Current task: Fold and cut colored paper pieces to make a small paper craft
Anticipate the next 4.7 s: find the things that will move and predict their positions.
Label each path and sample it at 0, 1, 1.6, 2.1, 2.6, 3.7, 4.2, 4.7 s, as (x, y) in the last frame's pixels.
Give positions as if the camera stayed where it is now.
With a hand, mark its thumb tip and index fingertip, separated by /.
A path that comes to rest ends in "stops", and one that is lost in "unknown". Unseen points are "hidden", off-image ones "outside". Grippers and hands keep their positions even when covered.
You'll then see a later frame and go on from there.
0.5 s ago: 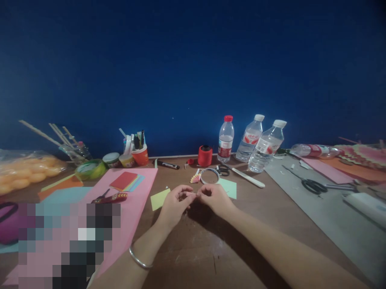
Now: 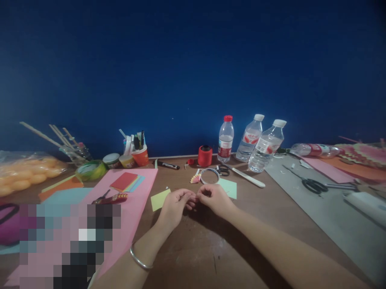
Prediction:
pleated pink paper square: (195, 197) (194, 196) (195, 193) (196, 190) (197, 189) (194, 196) stops
left hand: (193, 194)/(196, 197) (193, 196)/(195, 202) (191, 196)/(193, 202) (186, 192)/(189, 192) (189, 194)/(194, 195) (192, 194)/(193, 193) (191, 192)/(192, 192) (190, 190)/(190, 191)
right hand: (200, 197)/(199, 200) (196, 197)/(196, 196) (203, 188)/(203, 192) (196, 196)/(196, 186) (198, 192)/(199, 183) (195, 196)/(194, 191) (196, 194)/(196, 188) (198, 190)/(198, 186)

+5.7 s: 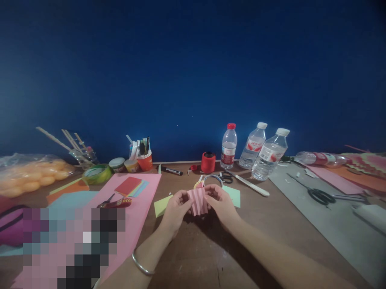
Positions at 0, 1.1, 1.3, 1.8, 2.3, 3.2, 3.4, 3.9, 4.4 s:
pleated pink paper square: (198, 201) (199, 197) (198, 197) (197, 200) (200, 211) (200, 210) (201, 201) (217, 179) (219, 185)
yellow paper square: (162, 206) (162, 206) (162, 206) (162, 206) (162, 206) (171, 203) (170, 201) (192, 229) (204, 232)
left hand: (195, 199)/(193, 199) (190, 196)/(189, 194) (190, 196)/(188, 194) (190, 197)/(189, 194) (173, 192)/(175, 189) (164, 206)/(169, 196) (164, 203)/(167, 202) (185, 222)/(192, 215) (195, 224)/(200, 223)
right hand: (205, 197)/(205, 191) (208, 192)/(210, 186) (207, 193)/(210, 186) (207, 193)/(209, 186) (210, 200)/(205, 191) (210, 221)/(195, 200) (205, 213)/(197, 191) (217, 184)/(222, 169) (208, 216)/(204, 213)

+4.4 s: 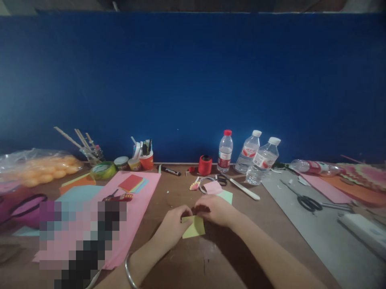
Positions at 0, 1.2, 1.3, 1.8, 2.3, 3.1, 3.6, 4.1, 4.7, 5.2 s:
left hand: (188, 220)/(192, 219) (188, 263)/(190, 239) (187, 262)/(189, 239) (186, 265)/(190, 241) (186, 261)/(191, 238) stops
right hand: (200, 214)/(197, 211) (194, 221)/(188, 224) (195, 222)/(189, 224) (195, 225)/(188, 226) (194, 224)/(188, 225) (194, 225)/(188, 225) (193, 226)/(188, 225) (194, 223)/(188, 224) (195, 224)/(188, 224) (195, 226)/(188, 225)

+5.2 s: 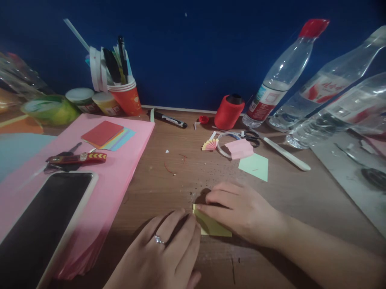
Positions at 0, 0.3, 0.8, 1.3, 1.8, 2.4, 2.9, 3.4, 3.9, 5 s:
left hand: (198, 261)/(201, 227) (198, 258)/(200, 228) (197, 259)/(205, 231) (186, 248)/(193, 220) (188, 250)/(196, 213) (185, 247)/(194, 213) (190, 247)/(197, 212) (185, 248)/(192, 209) (187, 248)/(193, 210) (186, 248)/(196, 213)
right hand: (214, 213)/(200, 208) (210, 215)/(199, 210) (209, 216)/(197, 211) (208, 216)/(197, 210) (209, 216)/(202, 213) (213, 214)/(202, 210) (213, 214)/(205, 212) (212, 214)/(206, 212) (213, 214)/(207, 214) (215, 211)/(213, 215)

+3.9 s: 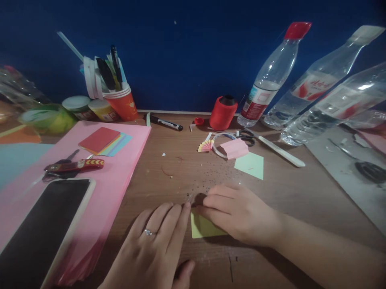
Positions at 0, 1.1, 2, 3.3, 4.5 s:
yellow paper square: (206, 224) (206, 223) (203, 222) (201, 222) (190, 240)
left hand: (185, 250)/(190, 211) (184, 250)/(193, 214) (185, 248)/(195, 217) (183, 248)/(188, 211) (178, 217)/(186, 244)
right hand: (209, 215)/(205, 215) (211, 212)/(210, 216) (211, 211)/(214, 217) (212, 206)/(215, 213) (204, 224)/(209, 235)

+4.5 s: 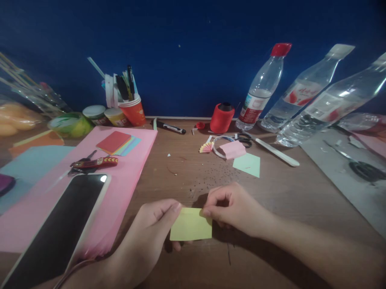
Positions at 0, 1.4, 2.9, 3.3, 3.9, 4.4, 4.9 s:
yellow paper square: (192, 225) (197, 224) (199, 222) (203, 217) (202, 217) (204, 217) (209, 215)
left hand: (182, 205)/(189, 229) (187, 210)/(192, 216) (178, 224)/(187, 218) (197, 246)/(201, 221) (193, 239)/(196, 213) (194, 238)/(204, 218) (189, 233)/(203, 214)
right hand: (204, 212)/(209, 221) (207, 210)/(203, 213) (208, 219)/(207, 220) (212, 215)/(219, 217) (212, 214)/(217, 217) (211, 213)/(218, 218) (225, 209)/(236, 216)

